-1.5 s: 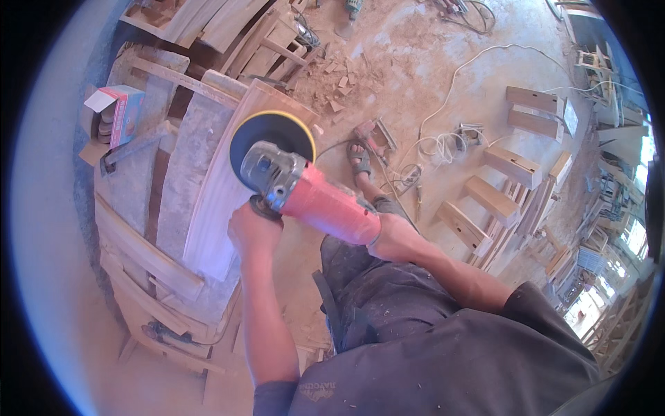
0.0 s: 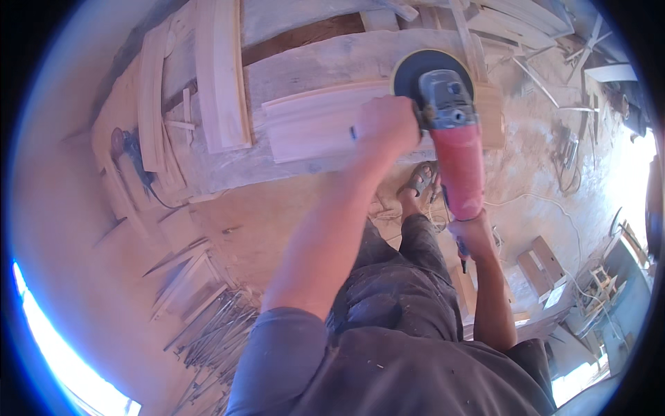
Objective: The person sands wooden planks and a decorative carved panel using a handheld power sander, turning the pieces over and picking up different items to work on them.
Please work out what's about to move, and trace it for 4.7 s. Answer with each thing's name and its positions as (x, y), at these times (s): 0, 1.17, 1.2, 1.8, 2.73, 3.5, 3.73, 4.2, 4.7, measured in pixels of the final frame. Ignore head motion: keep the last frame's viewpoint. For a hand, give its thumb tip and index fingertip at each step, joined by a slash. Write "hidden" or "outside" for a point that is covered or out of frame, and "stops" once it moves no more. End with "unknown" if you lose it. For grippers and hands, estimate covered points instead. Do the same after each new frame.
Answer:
red power sander with black disc: (453, 133) (354, 168) (360, 171) (331, 151) (435, 170) (299, 283) (296, 273) (285, 262) (278, 257)
plain pale wooden plank: (359, 120) (359, 120) (359, 120) (359, 120) (359, 120) (359, 120) (388, 116) (406, 117) (407, 102)
left hand: (406, 129)/(401, 122) (306, 185)/(305, 182) (311, 185)/(311, 183) (300, 159)/(293, 155) (403, 170)/(393, 160) (295, 317)/(296, 319) (291, 309)/(292, 311) (277, 290)/(278, 293) (266, 292)/(267, 295)
right hand: (452, 224)/(455, 223) (393, 241)/(406, 236) (397, 244)/(409, 238) (377, 226)/(384, 217) (455, 246)/(452, 239) (397, 122)/(384, 80) (406, 129)/(399, 86) (431, 142)/(439, 136) (396, 127)/(396, 126)

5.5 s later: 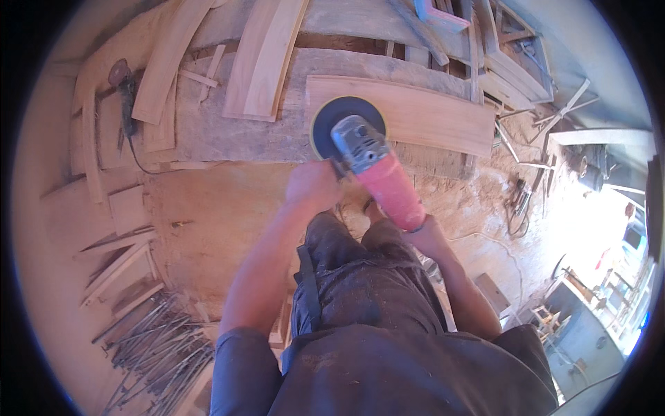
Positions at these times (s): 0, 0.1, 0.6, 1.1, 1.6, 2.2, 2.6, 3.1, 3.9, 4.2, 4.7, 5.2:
red power sander with black disc: (375, 170) (394, 160) (380, 147) (382, 122) (358, 108) (385, 122) (356, 107) (425, 134) (474, 143) (400, 114) (391, 142) (365, 130)
left hand: (334, 182)/(328, 176) (350, 173)/(344, 167) (337, 156)/(335, 155) (332, 127)/(334, 128) (315, 123)/(313, 120) (335, 123)/(335, 122) (316, 112)/(312, 108) (394, 123)/(388, 118) (444, 127)/(439, 123) (357, 107)/(353, 106) (342, 131)/(340, 131) (334, 128)/(327, 124)
right hand: (401, 233)/(405, 222) (419, 225)/(424, 218) (408, 215)/(415, 214) (405, 202)/(415, 207) (391, 192)/(399, 194) (401, 204)/(410, 207) (383, 192)/(389, 194) (427, 209)/(429, 211) (460, 215)/(462, 219) (411, 194)/(415, 198) (395, 220)/(401, 221) (395, 198)/(394, 196)

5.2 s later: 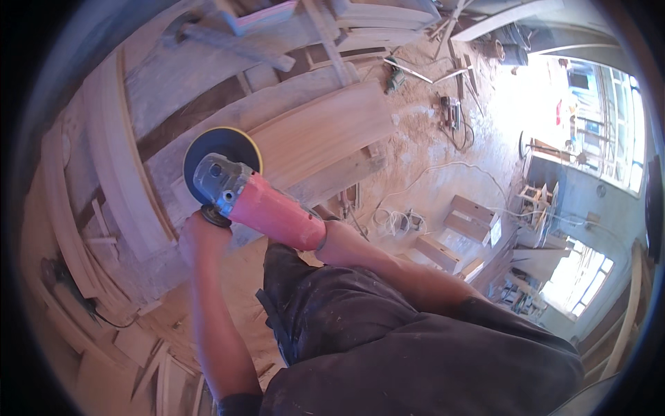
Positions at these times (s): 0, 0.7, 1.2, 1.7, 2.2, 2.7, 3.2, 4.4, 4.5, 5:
red power sander with black disc: (249, 200) (395, 137) (341, 143) (387, 175) (405, 150) (352, 169) (248, 233) (383, 177) (359, 175) (409, 122)
left hand: (222, 220)/(214, 218) (358, 139)/(349, 135) (311, 157)/(300, 155) (363, 172)/(353, 173) (368, 147)/(363, 148) (311, 189)/(305, 187) (227, 251)/(218, 252) (359, 182)/(348, 177) (340, 183)/(329, 179) (372, 121)/(369, 119)
right hand: (316, 243)/(315, 236) (410, 210)/(411, 211) (394, 203)/(393, 201) (409, 229)/(406, 224) (413, 218)/(416, 219) (382, 235)/(385, 228) (316, 267)/(314, 258) (406, 233)/(402, 228) (400, 228)/(395, 223) (419, 195)/(422, 194)

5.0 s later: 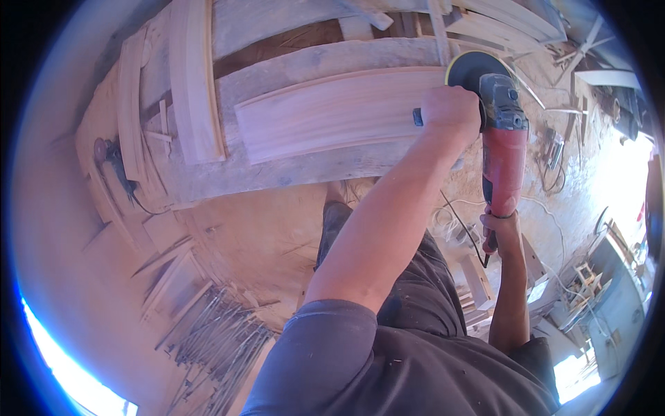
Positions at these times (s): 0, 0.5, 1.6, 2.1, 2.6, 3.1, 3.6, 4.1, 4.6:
red power sander with black disc: (503, 135) (382, 133) (362, 155) (278, 243) (269, 266) (246, 264) (251, 283) (255, 280) (261, 284)
plain pale wooden plank: (364, 107) (364, 107) (364, 107) (364, 107) (364, 107) (369, 130) (248, 97) (256, 52) (197, 92)
left hand: (462, 115)/(461, 113) (325, 134)/(327, 130) (316, 177)/(313, 170) (279, 285)/(281, 283) (280, 296)/(284, 298) (254, 293)/(256, 294) (269, 307)/(270, 307) (272, 304)/(272, 304) (279, 305)/(278, 307)
right hand: (482, 217)/(486, 218) (400, 221)/(408, 221) (405, 230)/(410, 216) (410, 128)/(379, 81) (408, 140)/(383, 86) (412, 135)/(422, 108) (289, 81)/(291, 79) (294, 73)/(305, 60) (207, 158)/(209, 152)

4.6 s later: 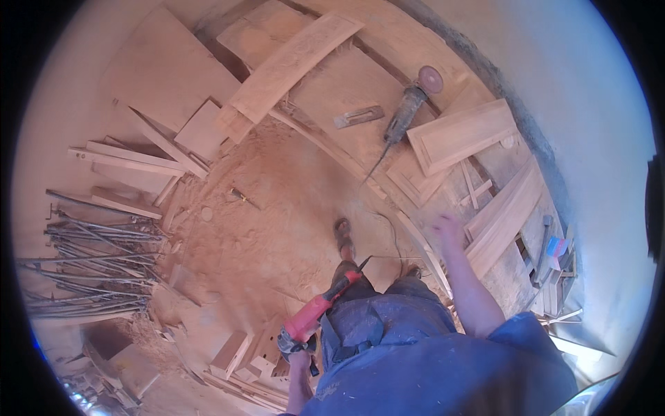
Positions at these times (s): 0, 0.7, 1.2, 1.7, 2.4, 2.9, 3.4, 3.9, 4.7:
red power sander with black disc: (308, 317) (328, 341) (315, 329) (302, 308) (367, 300) (418, 330) (477, 334) (501, 327) (498, 296)
carved wooden panel: (294, 64) (296, 64) (349, 100) (488, 235) (504, 301) stops
left hand: (314, 349)/(312, 350) (333, 342)/(332, 343) (323, 352)/(321, 355) (290, 336)/(287, 338) (342, 327)/(341, 327) (403, 356)/(402, 356) (474, 349)/(471, 343) (494, 322)/(492, 316) (493, 286)/(491, 281)
right hand: (443, 221)/(443, 217) (265, 107)/(269, 109) (356, 139)/(349, 130) (476, 321)/(482, 307) (503, 345)/(514, 328) (458, 338)/(463, 321) (467, 361)/(467, 345) (482, 363)/(482, 358) (477, 341)/(475, 338)

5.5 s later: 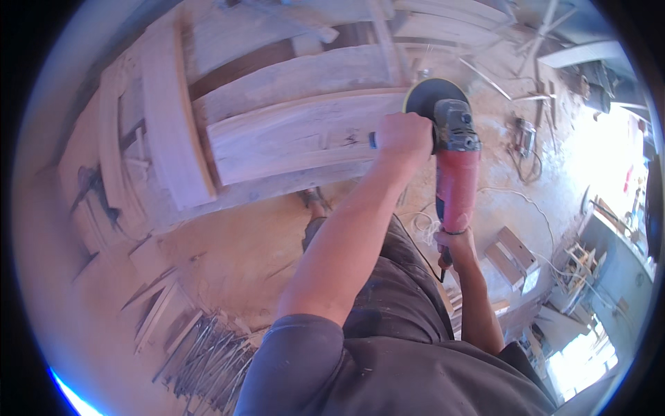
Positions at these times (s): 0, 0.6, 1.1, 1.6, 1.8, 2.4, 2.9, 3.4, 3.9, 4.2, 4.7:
red power sander with black disc: (456, 156) (268, 136) (299, 170) (307, 192) (303, 191) (311, 201) (425, 200) (321, 195) (430, 191) (351, 181) (386, 166)
left hand: (416, 137)/(414, 137) (233, 155)/(232, 151) (250, 187)/(253, 183) (262, 208)/(258, 202) (256, 205)/(257, 204) (279, 206)/(273, 197) (383, 189)/(379, 181) (296, 198)/(291, 185) (399, 175)/(393, 167) (320, 184)/(316, 177) (335, 165)/(332, 159)
right hand: (436, 234)/(441, 235) (318, 213)/(329, 214) (338, 244)/(349, 235) (343, 258)/(356, 246) (341, 258)/(352, 243) (347, 259)/(351, 249) (402, 267)/(405, 268) (367, 265)/(368, 251) (409, 262)/(412, 250) (391, 249)/(391, 239) (393, 243)/(400, 232)

